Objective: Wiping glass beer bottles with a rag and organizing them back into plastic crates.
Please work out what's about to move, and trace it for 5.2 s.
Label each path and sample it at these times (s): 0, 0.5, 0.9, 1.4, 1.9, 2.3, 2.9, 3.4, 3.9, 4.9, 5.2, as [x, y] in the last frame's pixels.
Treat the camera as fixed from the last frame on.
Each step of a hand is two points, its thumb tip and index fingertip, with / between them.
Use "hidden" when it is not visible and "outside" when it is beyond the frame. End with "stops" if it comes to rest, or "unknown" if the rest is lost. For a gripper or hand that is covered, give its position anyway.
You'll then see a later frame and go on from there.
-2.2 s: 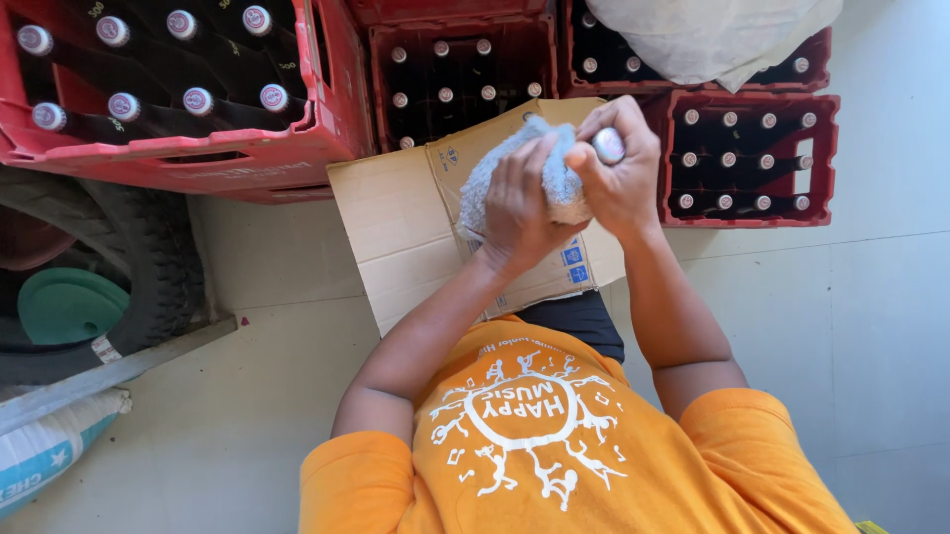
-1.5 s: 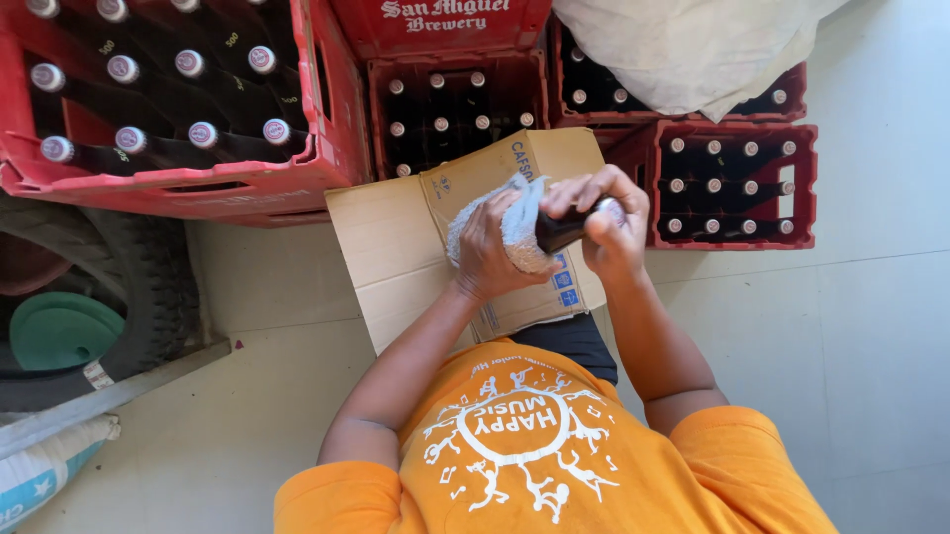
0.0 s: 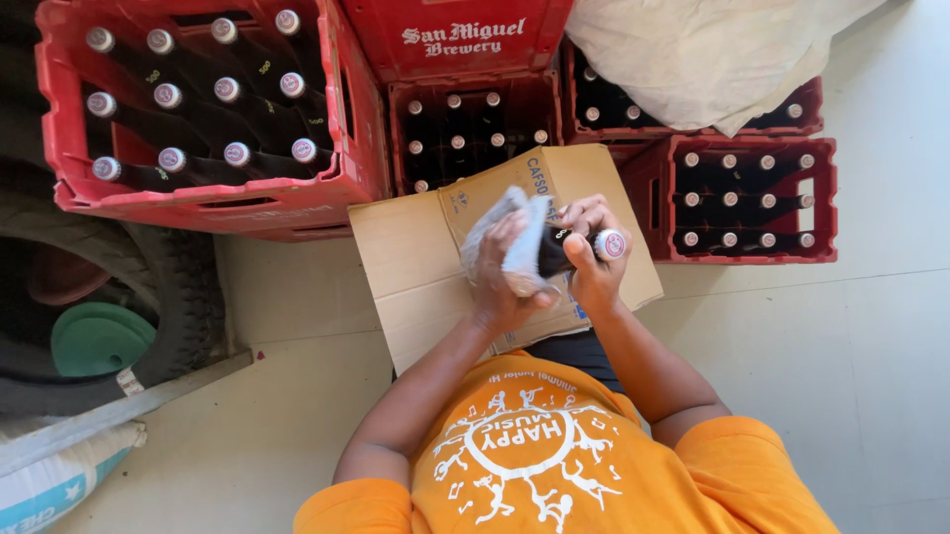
brown glass beer bottle: [558, 251] [562, 255] [557, 250] [563, 267] [574, 263] [585, 297] [569, 272] [601, 277] [610, 273] [597, 263] [600, 256]
white rag: [508, 240] [498, 237] [488, 238] [522, 252] [533, 266] [540, 253] [501, 257] [544, 250] [522, 251] [542, 270] [547, 248]
left hand: [556, 310]/[528, 221] [491, 224]/[505, 220] [494, 198]/[499, 228] [495, 235]/[524, 230] [534, 253]/[554, 251] [567, 327]/[583, 242] [515, 216]/[510, 239] [534, 291]/[584, 226] [521, 269]/[525, 266] [569, 316]/[581, 251] [598, 270]/[589, 205]
right hand: [569, 240]/[578, 243] [628, 285]/[613, 276] [569, 345]/[618, 278] [566, 273]/[584, 267] [589, 259]/[600, 252] [553, 357]/[591, 309] [639, 342]/[632, 299] [663, 290]/[636, 276] [771, 293]/[714, 274] [635, 224]/[630, 235] [569, 236]/[594, 257]

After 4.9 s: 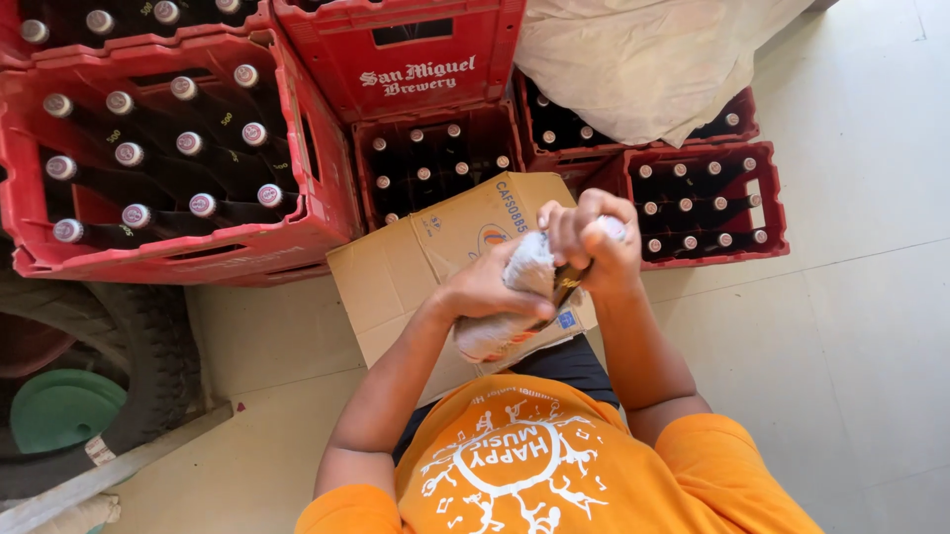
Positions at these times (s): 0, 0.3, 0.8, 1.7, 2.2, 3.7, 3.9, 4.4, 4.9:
brown glass beer bottle: [566, 274] [567, 267] [539, 272] [543, 277] [539, 256] [561, 270] [572, 267] [546, 240] [553, 261]
white rag: [517, 285] [518, 263] [502, 271] [504, 274] [502, 250] [518, 263] [531, 266] [495, 266] [509, 257]
left hand: [547, 327]/[552, 263] [569, 280]/[552, 219] [554, 301]/[505, 237] [545, 315]/[517, 244] [552, 271]/[528, 228] [578, 279]/[562, 234] [584, 299]/[569, 240] [541, 282]/[492, 243] [560, 263]/[552, 222]
right hand: [595, 234]/[594, 243] [535, 251]/[562, 268] [533, 308]/[540, 288] [553, 307]/[550, 292] [517, 243]/[532, 249] [556, 239]/[568, 259] [597, 275]/[587, 263] [606, 148]/[591, 177] [543, 242]/[561, 241]

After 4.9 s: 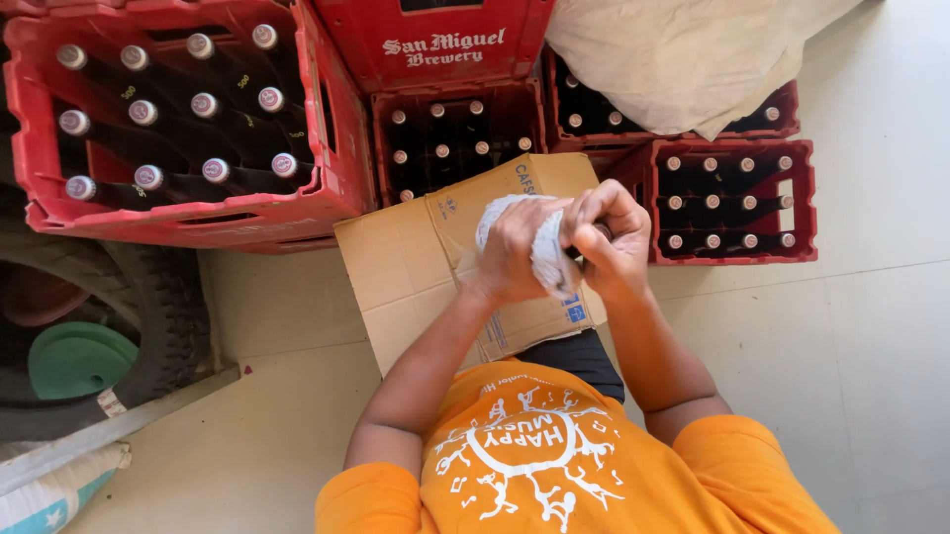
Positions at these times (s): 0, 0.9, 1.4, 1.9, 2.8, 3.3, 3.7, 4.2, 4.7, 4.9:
brown glass beer bottle: [576, 248] [554, 205] [585, 252] [567, 235] [563, 234] [538, 233] [551, 253] [535, 247] [518, 241] [524, 262]
white rag: [530, 240] [495, 229] [538, 248] [512, 249] [518, 238] [493, 235] [518, 252] [501, 251] [486, 248] [502, 243]
left hand: [582, 250]/[578, 207] [522, 247]/[497, 210] [575, 302]/[572, 218] [579, 279]/[521, 212] [569, 274]/[532, 203] [554, 259]/[501, 209] [564, 278]/[558, 224] [555, 281]/[529, 233] [543, 264]/[494, 225] [545, 262]/[498, 223]
right hand: [567, 227]/[585, 227] [635, 133]/[618, 142] [609, 276]/[618, 265] [621, 189]/[643, 163] [618, 226]/[590, 206] [606, 184]/[592, 170] [513, 284]/[531, 223] [509, 251]/[534, 241] [485, 222]/[531, 186] [479, 257]/[512, 263]

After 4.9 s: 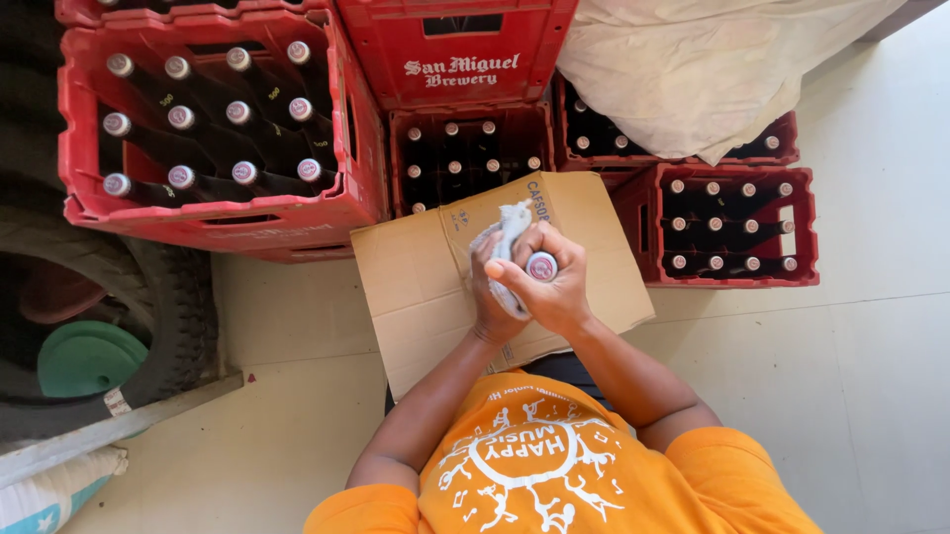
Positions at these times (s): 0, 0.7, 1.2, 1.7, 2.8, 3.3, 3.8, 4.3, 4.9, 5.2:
brown glass beer bottle: [530, 273] [560, 258] [553, 240] [572, 252] [567, 206] [560, 217] [538, 93] [509, 85] [517, 136] [524, 139]
white rag: [508, 257] [523, 266] [501, 261] [529, 236] [495, 248] [409, 261] [419, 246] stops
left hand: [550, 275]/[505, 236] [577, 292]/[526, 235] [542, 279]/[501, 231] [588, 271]/[553, 211] [523, 256]/[501, 223] [463, 284]/[417, 231] [491, 288]/[450, 238] stops
right hand: [486, 268]/[518, 274] [606, 285]/[593, 248] [596, 181]/[606, 208] [558, 282]/[571, 257] [643, 136]/[648, 157] [652, 153]/[652, 173] [561, 54]/[580, 68] [525, 76]/[532, 57] [518, 154]/[525, 136] [526, 156]/[525, 143]

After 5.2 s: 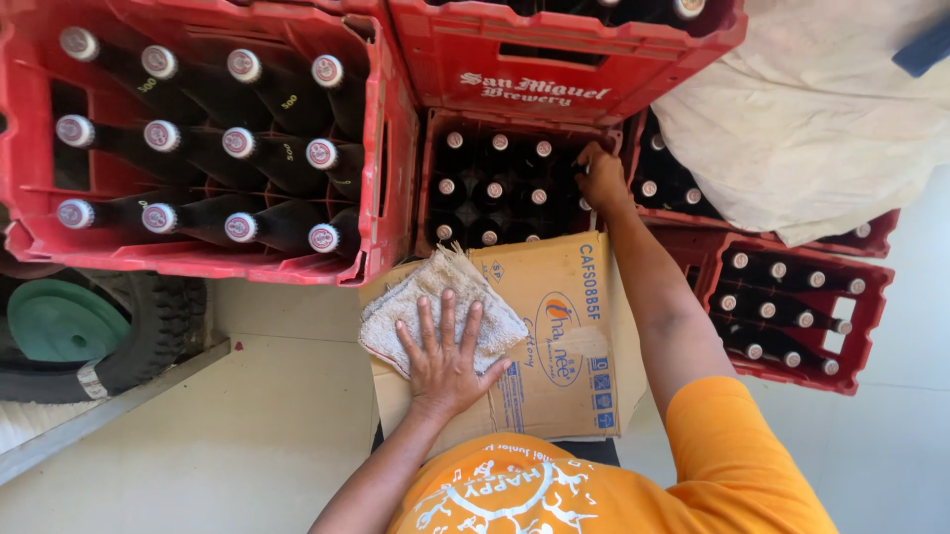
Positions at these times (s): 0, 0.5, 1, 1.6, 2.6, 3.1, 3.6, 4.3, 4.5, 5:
brown glass beer bottle: [683, 12] [683, 12] outside outside outside [664, 125] [583, 353] [586, 400] [571, 396] [604, 386]
white rag: [441, 314] [441, 314] [441, 314] [441, 314] [441, 314] [448, 304] [486, 368] [549, 408] [534, 387] [585, 451]
left hand: [508, 363]/[477, 305] [507, 364]/[475, 305] [518, 357]/[482, 299] [510, 353]/[485, 305] [511, 352]/[490, 303] [497, 335]/[491, 315] [450, 399]/[454, 354] [572, 464]/[564, 336] [495, 362]/[547, 307] [597, 464]/[610, 408]
right hand: [579, 177]/[582, 162] [571, 176]/[582, 153] outside outside outside unknown

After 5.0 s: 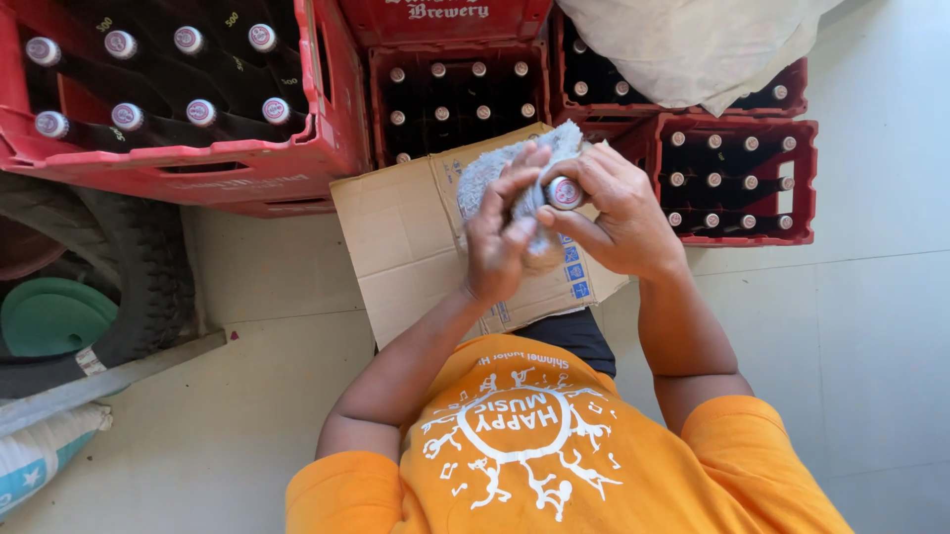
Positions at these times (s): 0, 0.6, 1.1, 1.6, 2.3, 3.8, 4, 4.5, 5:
brown glass beer bottle: [549, 208] [529, 210] [534, 208] [539, 203] [544, 180] [583, 206] [588, 209] [591, 187] [577, 193]
white rag: [512, 181] [500, 214] [513, 194] [512, 226] [508, 189] [543, 189] [548, 207] [501, 213] [479, 213]
left hand: [533, 213]/[535, 166] [550, 271]/[495, 182] [571, 225]/[537, 161] [555, 244]/[520, 179] [567, 210]/[523, 157] [584, 212]/[565, 162] [577, 242]/[559, 175] [547, 255]/[506, 189] [482, 190]/[483, 200]
right hand: [533, 214]/[542, 181] [526, 206]/[536, 175] [498, 232]/[544, 188] [551, 248]/[508, 205] [580, 122]/[548, 125] [614, 156]/[628, 181] [678, 191]/[644, 201] [676, 114]/[663, 138] [718, 164]/[685, 183]

